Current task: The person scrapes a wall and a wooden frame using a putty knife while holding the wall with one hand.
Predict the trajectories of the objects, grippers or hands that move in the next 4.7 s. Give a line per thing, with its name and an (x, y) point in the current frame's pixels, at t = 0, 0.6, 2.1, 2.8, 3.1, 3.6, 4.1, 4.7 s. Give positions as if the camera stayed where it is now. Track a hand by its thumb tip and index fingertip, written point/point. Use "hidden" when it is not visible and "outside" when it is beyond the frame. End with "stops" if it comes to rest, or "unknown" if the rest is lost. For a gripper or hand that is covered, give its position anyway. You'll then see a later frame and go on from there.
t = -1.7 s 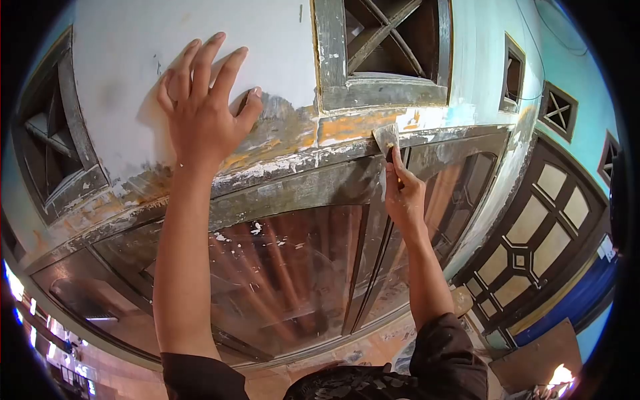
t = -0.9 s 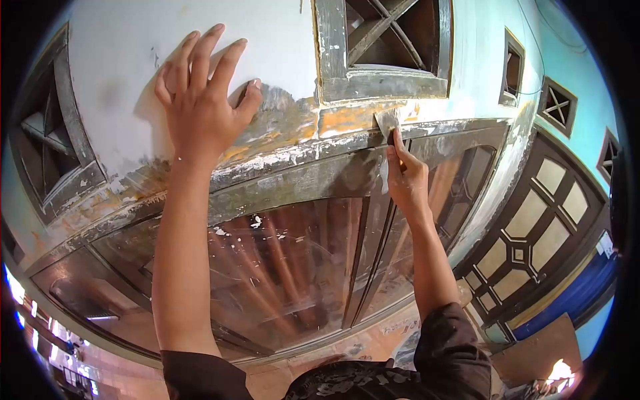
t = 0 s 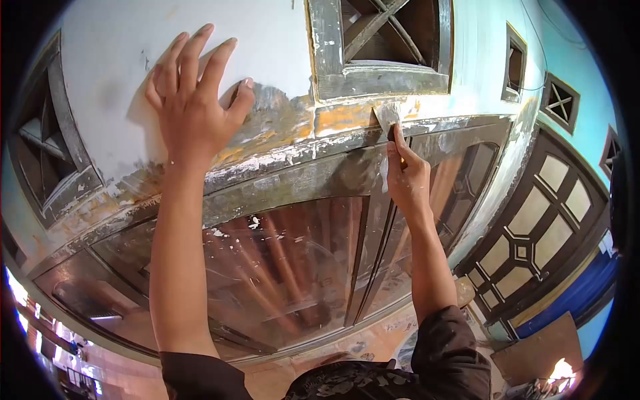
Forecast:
metal putty knife with dark handle: (389, 125) (393, 143) (392, 124) (394, 144) (394, 144) (393, 139) (393, 136) (391, 134)
right hand: (390, 149)/(394, 130) (394, 165)/(399, 143) (393, 150)/(397, 129) (395, 166)/(399, 144) (397, 166)/(402, 143) (395, 160)/(399, 138) (393, 157)/(397, 134) (391, 152)/(396, 129)

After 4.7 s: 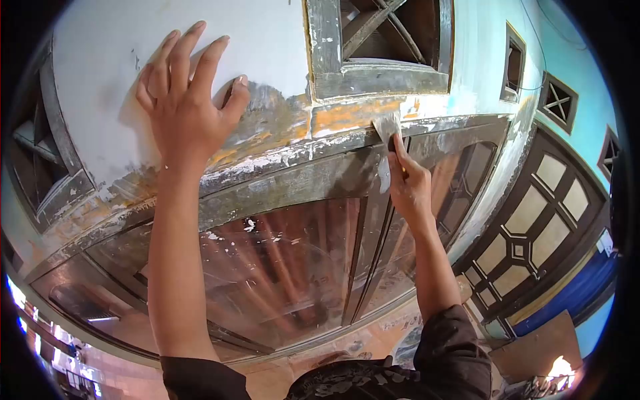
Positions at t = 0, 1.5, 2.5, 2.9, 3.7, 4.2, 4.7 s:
metal putty knife with dark handle: (389, 134) (394, 125) stops
right hand: (390, 152)/(395, 129) (395, 147)/(399, 125) (393, 145)/(399, 124) stops

